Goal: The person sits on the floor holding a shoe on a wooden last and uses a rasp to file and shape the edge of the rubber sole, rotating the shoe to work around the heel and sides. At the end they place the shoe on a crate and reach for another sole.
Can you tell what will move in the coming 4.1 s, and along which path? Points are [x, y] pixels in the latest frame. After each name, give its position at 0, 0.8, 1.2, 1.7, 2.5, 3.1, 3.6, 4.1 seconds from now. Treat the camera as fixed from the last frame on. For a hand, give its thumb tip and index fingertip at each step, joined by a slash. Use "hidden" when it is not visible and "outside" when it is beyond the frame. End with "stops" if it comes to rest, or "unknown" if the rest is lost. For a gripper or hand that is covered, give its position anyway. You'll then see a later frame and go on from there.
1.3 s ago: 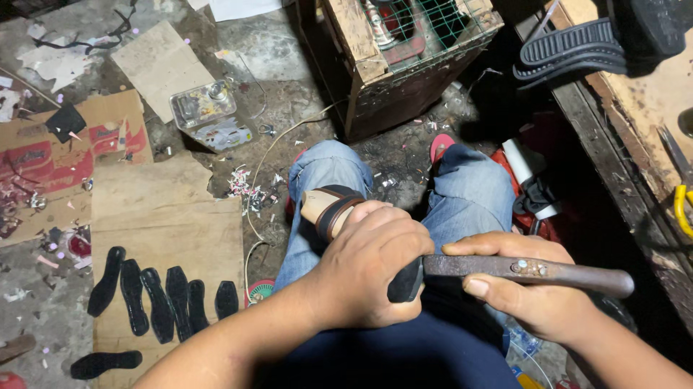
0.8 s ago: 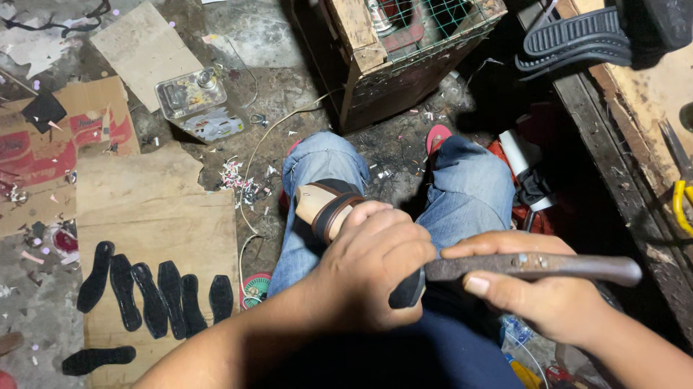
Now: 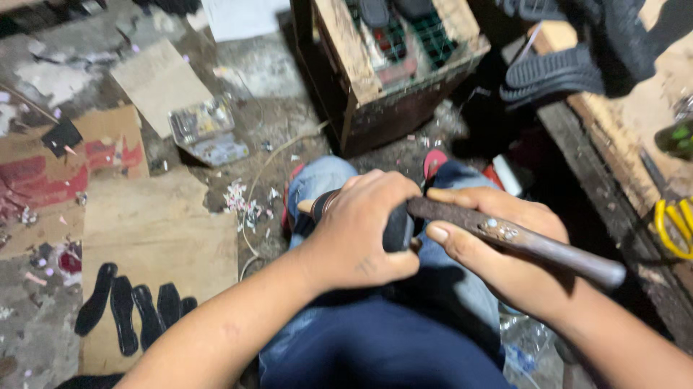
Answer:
black strap shoe on wooden last: [352, 218] [358, 201] [368, 259] [371, 257] [392, 253] [396, 239] [398, 240] [375, 193]
metal cobbler's hammer: [509, 236] [493, 288] [544, 352] [510, 364] [492, 309] [508, 295] [476, 256] [471, 299]
left hand: [411, 251]/[412, 203] [425, 226]/[418, 176] [432, 336]/[432, 279] [442, 329]/[439, 283] [361, 207]/[344, 203] [379, 195]/[353, 192] [381, 198]/[356, 190] [331, 162]/[314, 159]
right hand: [441, 240]/[439, 205] [435, 257]/[440, 221] [491, 338]/[496, 308] [458, 334]/[473, 309] [458, 297]/[468, 280] [469, 285]/[476, 285] [442, 258]/[459, 265] [463, 310]/[481, 294]

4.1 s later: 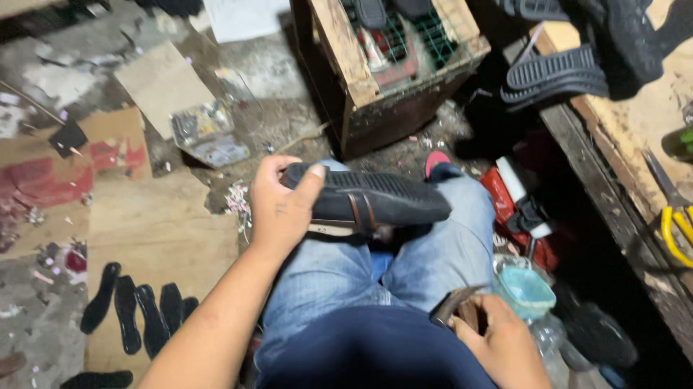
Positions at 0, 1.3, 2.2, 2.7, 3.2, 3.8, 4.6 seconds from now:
black strap shoe on wooden last: [363, 202] [451, 247] [415, 271] [412, 252] [412, 252] [581, 114] outside
metal cobbler's hammer: [463, 308] hidden hidden hidden hidden [501, 278] hidden
left hand: [317, 171]/[302, 168] [417, 261]/[415, 242] [359, 208]/[403, 222] [334, 180]/[362, 172] [381, 243]/[327, 150] [318, 147]/[315, 145] [319, 151]/[320, 143]
right hand: [455, 320]/[474, 304] [467, 303]/[454, 247] [473, 274]/[449, 253] [476, 300]/[443, 268] [481, 304]/[444, 254] [630, 196]/[651, 154] outside

